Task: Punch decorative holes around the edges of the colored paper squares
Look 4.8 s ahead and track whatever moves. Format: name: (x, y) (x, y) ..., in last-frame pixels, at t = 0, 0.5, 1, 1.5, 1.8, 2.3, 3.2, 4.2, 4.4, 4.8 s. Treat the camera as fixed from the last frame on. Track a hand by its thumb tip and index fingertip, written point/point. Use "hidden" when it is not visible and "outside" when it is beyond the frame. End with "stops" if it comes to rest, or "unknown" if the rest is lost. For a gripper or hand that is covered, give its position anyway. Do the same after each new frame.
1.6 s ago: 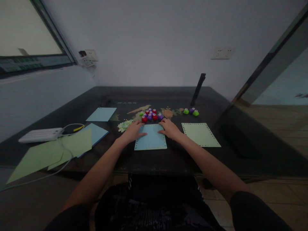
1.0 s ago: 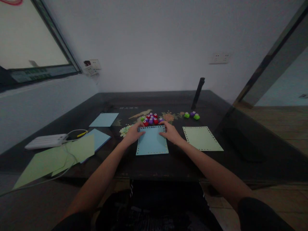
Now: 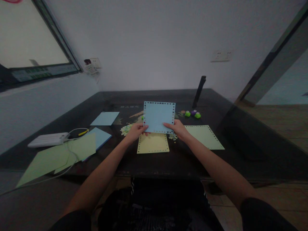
light blue paper square with punched border: (159, 117) (160, 118) (161, 116) (179, 112) (181, 112) (181, 112) (181, 113) (185, 107) stops
red craft punch: (146, 122) (146, 122) (146, 122) (146, 122) (146, 122) (146, 121) (153, 118) (170, 125) stops
left hand: (148, 127)/(148, 132) (148, 126)/(148, 132) (144, 121)/(147, 129) (145, 113)/(145, 114) (144, 120)/(144, 119) (148, 124)/(145, 121) (156, 121)/(155, 115) (173, 127)/(171, 124) stops
right hand: (163, 124)/(163, 123) (163, 126)/(162, 123) (164, 126)/(164, 120) (180, 122)/(180, 121) (182, 122)/(181, 120) (182, 123)/(181, 121) (181, 124)/(181, 122) (183, 120)/(185, 117) stops

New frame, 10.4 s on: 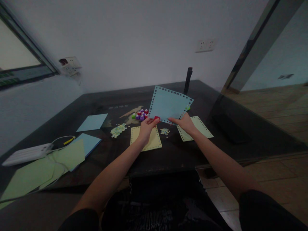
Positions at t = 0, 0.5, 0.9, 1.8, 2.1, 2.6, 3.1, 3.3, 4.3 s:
red craft punch: (157, 119) (157, 118) (157, 118) (157, 118) (157, 118) (157, 118) (157, 118) (157, 118) (162, 123)
left hand: (159, 119)/(158, 118) (159, 119)/(158, 118) (159, 119)/(158, 118) (158, 119)/(158, 118) (159, 119)/(158, 117) (159, 119)/(158, 117) (159, 118)/(158, 117) (159, 119)/(158, 117) (166, 127)/(162, 120)

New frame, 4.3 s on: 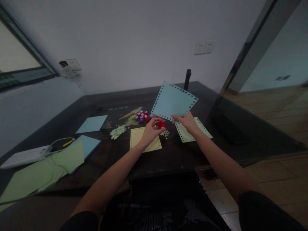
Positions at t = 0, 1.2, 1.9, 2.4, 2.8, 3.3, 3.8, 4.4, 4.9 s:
light blue paper square with punched border: (173, 102) (174, 102) (183, 99) (189, 114) (191, 114) (197, 114) (197, 115) (208, 116) (212, 115)
red craft punch: (162, 124) (161, 131) (166, 139) (171, 149) (168, 149) (171, 142) (170, 136) (172, 115) (179, 111)
left hand: (166, 129)/(162, 122) (167, 130)/(168, 129) (162, 128)/(163, 128) (180, 155)/(186, 145) (172, 157)/(170, 145) (175, 147)/(174, 144) (170, 133)/(174, 134) (175, 117)/(175, 115) (181, 115)/(180, 112)
right hand: (172, 116)/(174, 111) (172, 115)/(174, 112) (183, 110)/(185, 106) (188, 126)/(190, 122) (191, 126)/(192, 121) (200, 123)/(201, 119) (200, 124)/(201, 120) (212, 124)/(211, 122) (215, 123)/(214, 121)

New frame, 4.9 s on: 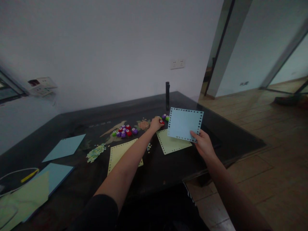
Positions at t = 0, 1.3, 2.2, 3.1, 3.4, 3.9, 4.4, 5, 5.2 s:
light blue paper square with punched border: (185, 124) (171, 140) (170, 140) (163, 143) stops
left hand: (163, 125)/(162, 122) (161, 142)/(163, 141) (162, 143)/(164, 142) (128, 140)/(130, 139) (119, 147)/(118, 142) (124, 156)/(121, 143) (124, 156)/(121, 144) (117, 148)/(118, 144) (118, 152)/(117, 153)
right hand: (190, 131)/(190, 129) (185, 138)/(183, 133) (185, 139)/(183, 137) (159, 135)/(159, 135) (133, 140)/(133, 138) (133, 148)/(133, 138) stops

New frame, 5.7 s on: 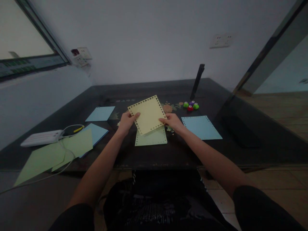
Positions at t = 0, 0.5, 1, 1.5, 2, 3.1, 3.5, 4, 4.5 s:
yellow paper square with punched border: (148, 115) (150, 111) (145, 106) (133, 104) (138, 105) (159, 103) (160, 102) (164, 104) (165, 104)
purple craft punch: hidden hidden hidden hidden (162, 108) (174, 116) (174, 117) (172, 118) (171, 119)
left hand: (140, 114)/(140, 113) (148, 122)/(148, 116) (146, 120)/(145, 117) (143, 115)/(142, 115) (148, 118)/(147, 115) (166, 120)/(165, 118) (165, 119)/(165, 121) (167, 121)/(166, 122) (167, 121)/(166, 123)
right hand: (159, 119)/(159, 120) (162, 114)/(161, 114) (169, 106)/(165, 113) unknown

